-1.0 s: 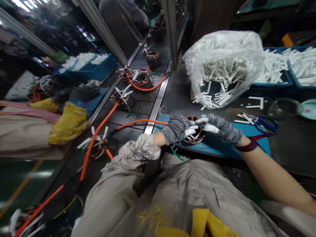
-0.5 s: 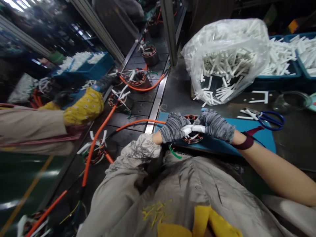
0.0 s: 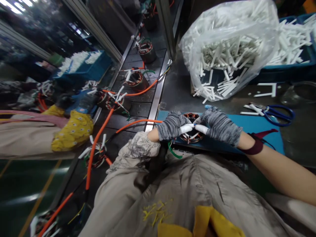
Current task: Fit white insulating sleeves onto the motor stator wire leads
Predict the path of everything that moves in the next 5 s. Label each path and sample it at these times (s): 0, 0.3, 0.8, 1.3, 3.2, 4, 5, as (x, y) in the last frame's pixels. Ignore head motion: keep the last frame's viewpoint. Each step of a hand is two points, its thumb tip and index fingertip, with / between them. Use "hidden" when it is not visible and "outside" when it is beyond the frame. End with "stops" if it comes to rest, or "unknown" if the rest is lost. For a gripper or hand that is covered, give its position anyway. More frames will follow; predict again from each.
white insulating sleeve: hidden hidden hidden hidden hidden (220, 114) (202, 123)
left hand: (191, 126)/(190, 126) (195, 126)/(190, 124) (181, 139)/(190, 120) (191, 139)/(191, 119) (190, 133)/(195, 124) (189, 133)/(194, 124) (190, 134)/(198, 126)
right hand: (193, 125)/(193, 126) (204, 125)/(200, 121) (206, 135)/(206, 129) (245, 113)/(244, 110) unknown

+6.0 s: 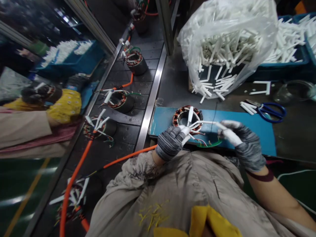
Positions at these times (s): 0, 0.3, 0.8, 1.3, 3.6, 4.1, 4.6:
copper-wound stator with orange cable: (187, 121) (188, 121) (186, 123) (183, 124) hidden (72, 172) (72, 172)
copper-wound stator with orange cable: (136, 62) (136, 62) (136, 62) (136, 62) (182, 121) (191, 117) (189, 116)
white insulating sleeve: (220, 126) (209, 136) (197, 136) (203, 138) hidden hidden hidden
left hand: (188, 134)/(189, 128) (187, 134)/(188, 128) (187, 137)/(190, 132) (189, 137)/(188, 125) (201, 112)/(193, 117) (196, 106)/(200, 97) (173, 105)/(181, 97)
right hand: (222, 129)/(221, 123) (214, 137)/(209, 133) (199, 137)/(193, 135) unknown

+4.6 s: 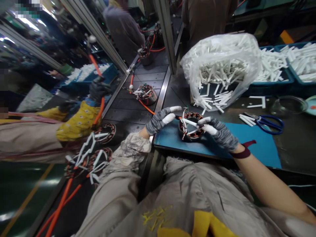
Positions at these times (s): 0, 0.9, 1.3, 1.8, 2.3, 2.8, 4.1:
white insulating sleeve: hidden hidden hidden hidden (220, 111) (213, 130) (209, 124)
left hand: (178, 116)/(184, 109) (190, 132)/(190, 129) (192, 131)/(188, 129) (184, 142)/(190, 127) (192, 138)/(187, 123) (186, 135)/(191, 127) (191, 136)/(194, 133)
right hand: (200, 126)/(198, 124) (192, 130)/(192, 130) (203, 130)/(200, 127) (204, 139)/(206, 134) (220, 117)/(221, 116) (218, 131)/(216, 130) (214, 114)/(216, 115)

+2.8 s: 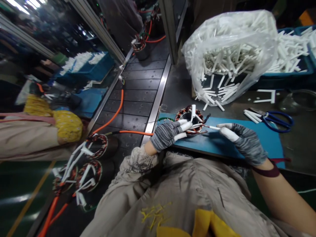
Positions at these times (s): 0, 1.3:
white insulating sleeve: (214, 128) (211, 121)
right hand: (219, 129)/(218, 127) (217, 110)/(219, 110)

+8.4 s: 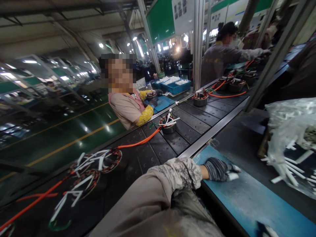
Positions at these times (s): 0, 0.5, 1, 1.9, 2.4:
left hand: (236, 181)/(239, 172) (237, 178)/(239, 169) (236, 176)/(238, 168) (231, 170)/(235, 167) (236, 175)/(238, 169)

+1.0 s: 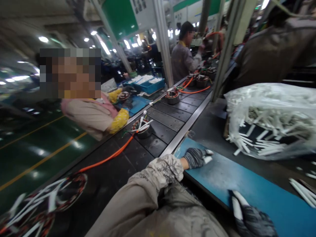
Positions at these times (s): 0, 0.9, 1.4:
right hand: (239, 205)/(232, 195) (237, 196)/(236, 189) (236, 198)/(238, 191)

